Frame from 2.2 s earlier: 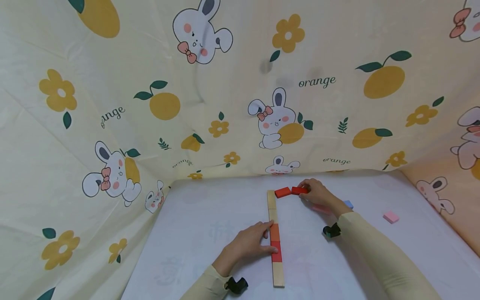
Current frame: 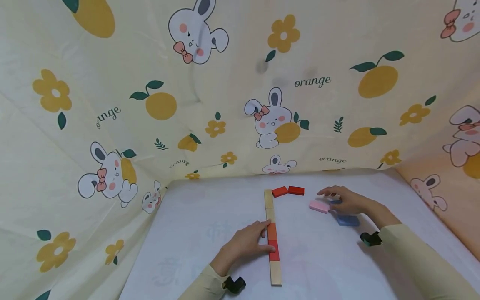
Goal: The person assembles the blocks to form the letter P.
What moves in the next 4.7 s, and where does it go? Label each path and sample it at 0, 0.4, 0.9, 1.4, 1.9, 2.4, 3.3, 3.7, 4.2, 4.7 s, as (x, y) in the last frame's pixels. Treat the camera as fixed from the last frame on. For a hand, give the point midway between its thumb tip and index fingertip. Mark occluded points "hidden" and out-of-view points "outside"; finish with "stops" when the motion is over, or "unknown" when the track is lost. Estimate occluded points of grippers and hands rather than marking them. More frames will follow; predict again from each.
pink rectangular block: (319, 206) (319, 206) (316, 206) (313, 201) stops
right hand: (326, 202) (323, 205) (319, 207) (315, 201) (313, 200) (313, 200) (315, 196) (332, 195) (357, 200) (380, 208)

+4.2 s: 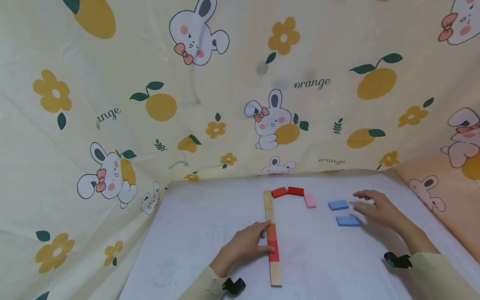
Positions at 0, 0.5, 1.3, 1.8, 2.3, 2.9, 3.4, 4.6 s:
small pink block: (385, 215) (385, 215) (385, 216) (374, 209) (351, 207) (322, 209) (303, 214) (280, 220)
right hand: (356, 201) (379, 210) (388, 215) (378, 209) (353, 207) (325, 210) (307, 215) (283, 221)

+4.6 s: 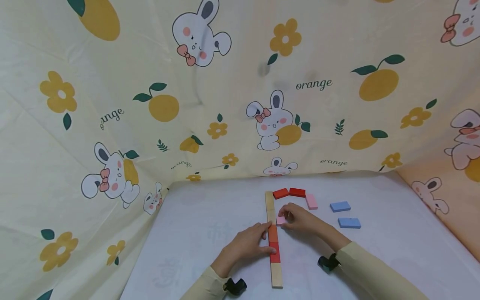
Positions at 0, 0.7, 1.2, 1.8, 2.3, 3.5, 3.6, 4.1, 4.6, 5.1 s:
blue rectangular block: (349, 223) (349, 223) (349, 223) (349, 223) (349, 223) (337, 220) (332, 219) (314, 218) (299, 219) (294, 219)
right hand: (284, 222) (285, 222) (301, 219) (331, 218) (351, 222) (342, 220) (337, 220) (317, 219) (304, 219) (298, 219)

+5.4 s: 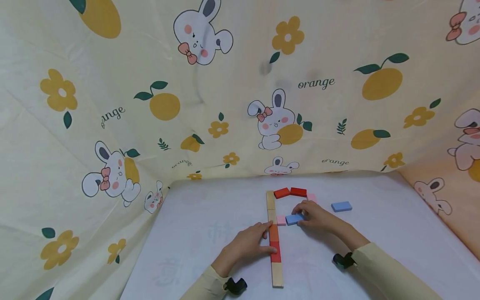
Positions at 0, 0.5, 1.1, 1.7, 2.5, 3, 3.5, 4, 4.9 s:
blue rectangular block: (341, 207) (341, 207) (341, 207) (341, 207) (341, 207) (341, 206) (340, 207) (327, 208) (313, 213)
right hand: (298, 219) (298, 220) (298, 220) (308, 214) (344, 208) (345, 208) (341, 208) (329, 209) (315, 215)

